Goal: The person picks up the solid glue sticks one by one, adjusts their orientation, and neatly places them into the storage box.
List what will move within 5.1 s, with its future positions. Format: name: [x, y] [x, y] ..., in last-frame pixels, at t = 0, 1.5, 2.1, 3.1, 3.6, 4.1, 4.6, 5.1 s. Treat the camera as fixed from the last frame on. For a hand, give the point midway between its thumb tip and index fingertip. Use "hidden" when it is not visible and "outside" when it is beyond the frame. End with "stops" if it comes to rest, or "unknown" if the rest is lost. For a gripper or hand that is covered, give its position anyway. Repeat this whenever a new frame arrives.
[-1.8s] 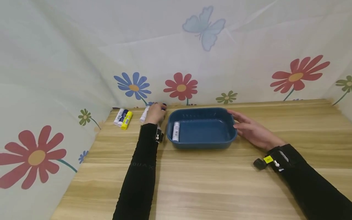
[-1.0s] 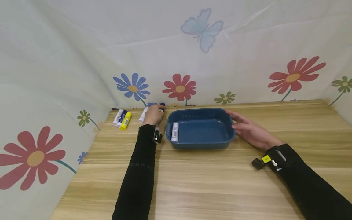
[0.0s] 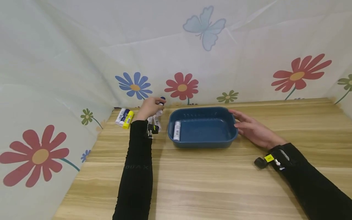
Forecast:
dark blue glue stick: [161, 106] [182, 118] [187, 121] [185, 125] [185, 127] [184, 129] [184, 133] [183, 134]
left hand: [168, 105] [191, 115] [196, 117] [193, 121] [193, 124] [192, 127] [190, 130] [189, 131]

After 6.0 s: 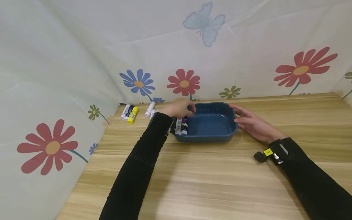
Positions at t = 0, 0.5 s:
left hand: [195, 114] [179, 97]

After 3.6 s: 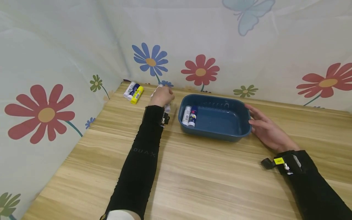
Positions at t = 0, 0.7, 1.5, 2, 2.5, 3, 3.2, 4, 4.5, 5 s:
white glue stick: [167, 108] [167, 108] [171, 108] [171, 107] [172, 107] [172, 107] [173, 107] [173, 106] [174, 100] [182, 94]
left hand: [175, 95] [174, 98] [177, 101] [177, 99] [178, 99] [178, 99] [178, 99] [178, 99] [179, 94] [189, 88]

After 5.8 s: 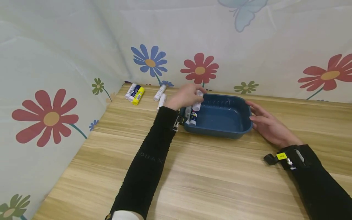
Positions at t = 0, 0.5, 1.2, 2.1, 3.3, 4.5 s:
white glue stick: [198, 101] [201, 105] [201, 108] [201, 111] [201, 117] [200, 121]
left hand: [206, 97] [209, 101] [210, 105] [210, 108] [208, 115] [206, 118]

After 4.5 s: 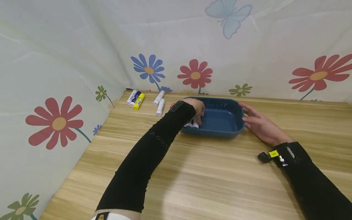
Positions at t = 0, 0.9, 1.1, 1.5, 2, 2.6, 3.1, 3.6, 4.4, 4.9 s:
left hand: [202, 120] [205, 115] [207, 110] [209, 103] [206, 98] [190, 88] [173, 91] [169, 98] [167, 103] [169, 105]

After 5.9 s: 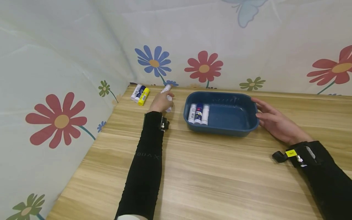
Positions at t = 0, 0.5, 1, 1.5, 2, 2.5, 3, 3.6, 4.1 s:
white glue stick: [169, 104] [169, 104] [170, 104] [170, 103] [172, 102] [175, 98] [180, 94] [190, 94] [202, 99]
left hand: [176, 100] [176, 100] [176, 99] [177, 98] [180, 97] [183, 94] [188, 90] [199, 89] [210, 93]

